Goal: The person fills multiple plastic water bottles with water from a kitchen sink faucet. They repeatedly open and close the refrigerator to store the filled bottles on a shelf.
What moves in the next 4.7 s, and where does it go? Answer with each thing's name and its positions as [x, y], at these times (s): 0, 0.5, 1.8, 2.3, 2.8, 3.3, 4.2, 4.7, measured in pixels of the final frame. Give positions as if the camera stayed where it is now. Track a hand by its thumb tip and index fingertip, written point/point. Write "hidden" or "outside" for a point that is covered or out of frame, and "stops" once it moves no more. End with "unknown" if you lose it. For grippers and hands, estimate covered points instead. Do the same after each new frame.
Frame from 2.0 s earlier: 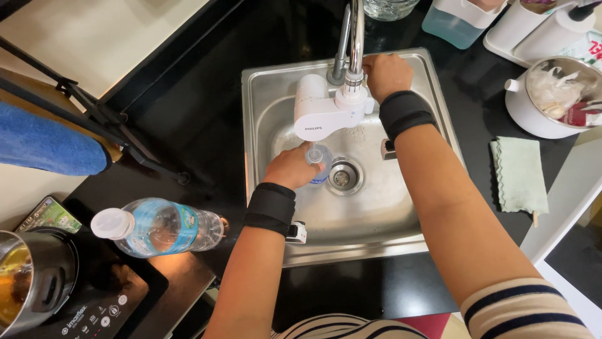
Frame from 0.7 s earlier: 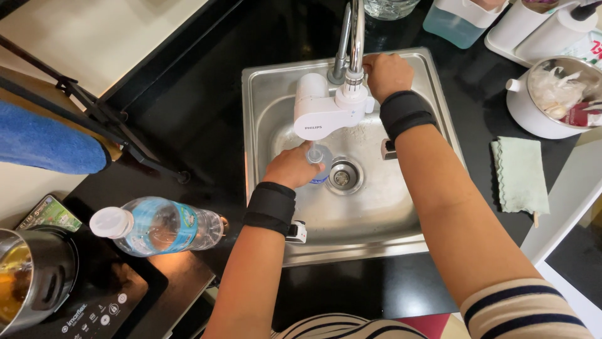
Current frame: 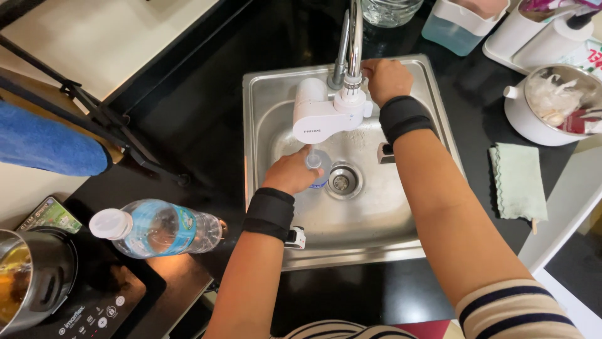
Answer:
small clear bottle with dark blue label: [317, 171] [315, 169] [319, 194] stops
left hand: [320, 173]/[306, 142] [318, 171]/[306, 143] [320, 189]/[307, 171] [319, 195]/[311, 162] [320, 193]/[309, 174] [321, 194]/[310, 172] [320, 193]/[312, 162] [321, 196]/[312, 164]
right hand: [366, 71]/[364, 66] [370, 66]/[370, 64] [330, 176]/[315, 171] [314, 181]/[335, 172] [329, 177]/[315, 175] [330, 180]/[315, 177] [319, 190]/[339, 176] [323, 183]/[341, 175]

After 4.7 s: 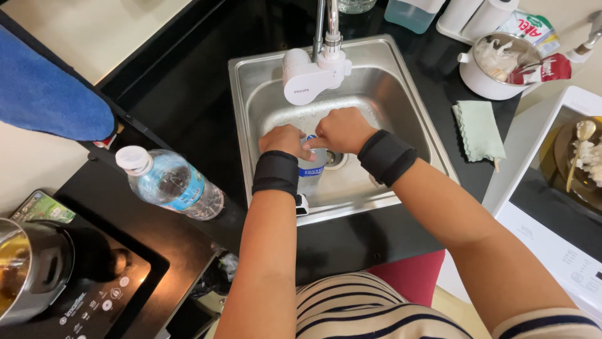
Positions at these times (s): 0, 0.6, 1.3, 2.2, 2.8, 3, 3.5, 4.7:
small clear bottle with dark blue label: [311, 166] [311, 166] [307, 169] [310, 169] [291, 153] [309, 238] outside outside
blue and white bottle cap: [311, 139] [311, 141] hidden [316, 146] [287, 137] [300, 232] outside outside
left hand: [312, 164]/[299, 137] [312, 161]/[301, 139] [307, 162]/[290, 143] [314, 160]/[317, 137] [292, 155]/[289, 131] [309, 243]/[302, 225] outside outside
right hand: [313, 149]/[328, 141] [317, 145]/[309, 138] [308, 149]/[305, 139] [330, 153]/[331, 135] [350, 198]/[346, 184] [337, 253]/[337, 205] outside/[302, 317] outside

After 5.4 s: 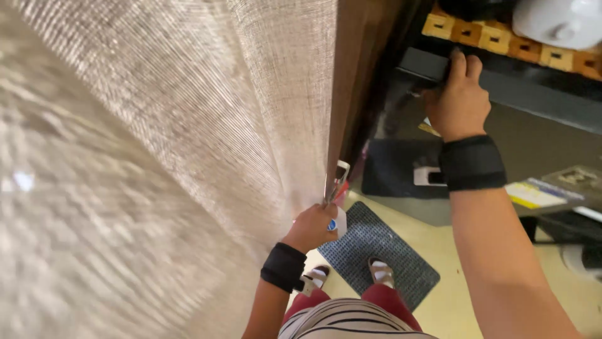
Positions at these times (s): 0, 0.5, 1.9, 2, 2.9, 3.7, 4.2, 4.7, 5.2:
small clear bottle with dark blue label: [338, 223] [325, 228] [271, 264] [267, 259] [304, 203] [327, 181] [363, 159] [352, 188] [442, 85]
blue and white bottle cap: [332, 225] [318, 231] [270, 254] [268, 251] hidden hidden [338, 188] [358, 155] [381, 117]
dark refrigerator door with inner shelves: [489, 141] [495, 171] [513, 314] stops
translucent freezer compartment flap: hidden [398, 98] [398, 98] [398, 98] [417, 95] [421, 114] [449, 151] [512, 167] [512, 167]
left hand: [335, 231]/[333, 214] [321, 238]/[322, 224] [273, 257]/[277, 245] [272, 254]/[275, 241] [298, 236]/[299, 222] [320, 215]/[318, 201] [341, 193]/[334, 183] [337, 207]/[329, 197] [386, 118]/[378, 113]
right hand: [427, 91]/[459, 51] [415, 149]/[437, 110] outside outside [350, 111]/[359, 90] [365, 191]/[369, 170] [354, 227]/[362, 198] [357, 239]/[389, 212] [374, 230]/[402, 204]

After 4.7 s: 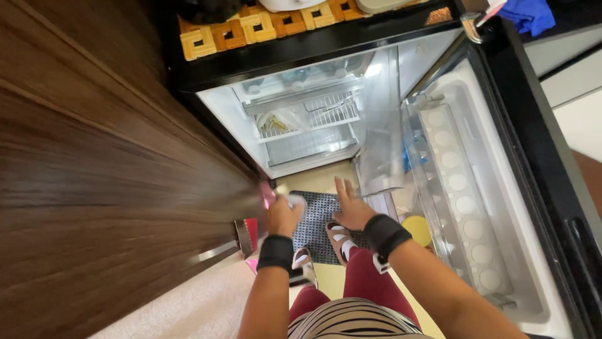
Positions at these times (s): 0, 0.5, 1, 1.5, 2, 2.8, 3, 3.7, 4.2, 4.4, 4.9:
small clear bottle with dark blue label: [294, 203] [292, 86] [302, 69] [310, 60] [319, 51] [319, 51] [319, 51] hidden hidden hidden hidden
blue and white bottle cap: [278, 162] [269, 119] [278, 100] [287, 82] [296, 64] [296, 64] hidden hidden hidden hidden hidden
dark refrigerator door with inner shelves: [475, 184] [475, 184] [475, 184] [475, 184] [475, 184] [430, 172] [410, 164] [375, 145] [309, 111] [297, 89] [243, 100]
left hand: [298, 204]/[285, 201] [274, 110]/[264, 111] [302, 105]/[288, 100] [281, 87]/[280, 76] [329, 167]/[334, 164] [329, 209]/[323, 184] [322, 233]/[325, 223] [322, 267]/[318, 262] [295, 194]/[287, 172] [282, 159]/[267, 135] [288, 161]/[287, 144]
right hand: [333, 217]/[339, 176] [339, 199]/[344, 161] [345, 191]/[346, 163] [346, 195]/[346, 175] [356, 219]/[350, 211] [390, 282]/[396, 285] [395, 264]/[400, 264] [370, 257]/[369, 252] [361, 223]/[356, 213] [375, 213]/[372, 206] [420, 210]/[420, 209]

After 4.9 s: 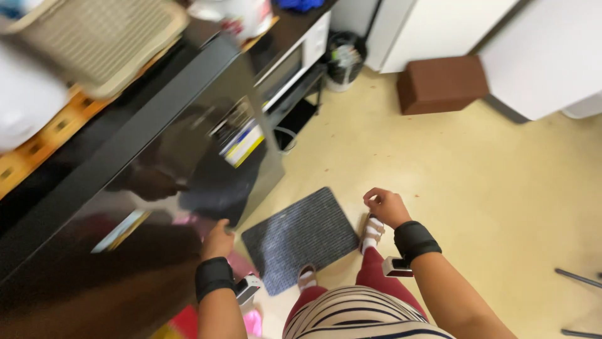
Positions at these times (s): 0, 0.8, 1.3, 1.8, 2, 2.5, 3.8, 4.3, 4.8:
left hand: [231, 231]/[221, 216] [390, 60]/[377, 37] outside outside outside outside outside outside outside
right hand: [366, 202]/[366, 200] [467, 86]/[467, 94] outside outside outside outside outside outside outside

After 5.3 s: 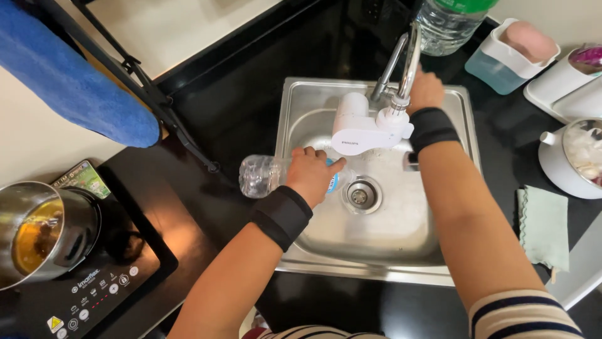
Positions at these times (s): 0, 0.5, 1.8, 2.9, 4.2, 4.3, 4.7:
tall clear bottle with light blue label: [294, 176] [298, 178] [283, 182] [294, 188] [330, 203] stops
left hand: [317, 185]/[341, 160] [319, 183]/[339, 155] [311, 183]/[322, 157] [319, 182]/[326, 151] [341, 202]/[327, 161] [341, 199]/[325, 167] [341, 193]/[323, 158]
right hand: [400, 84]/[409, 82] [400, 98]/[402, 94] [351, 176]/[347, 178] [359, 168]/[355, 170] [350, 173]/[345, 153] [350, 172]/[345, 151] [354, 179]/[344, 158]

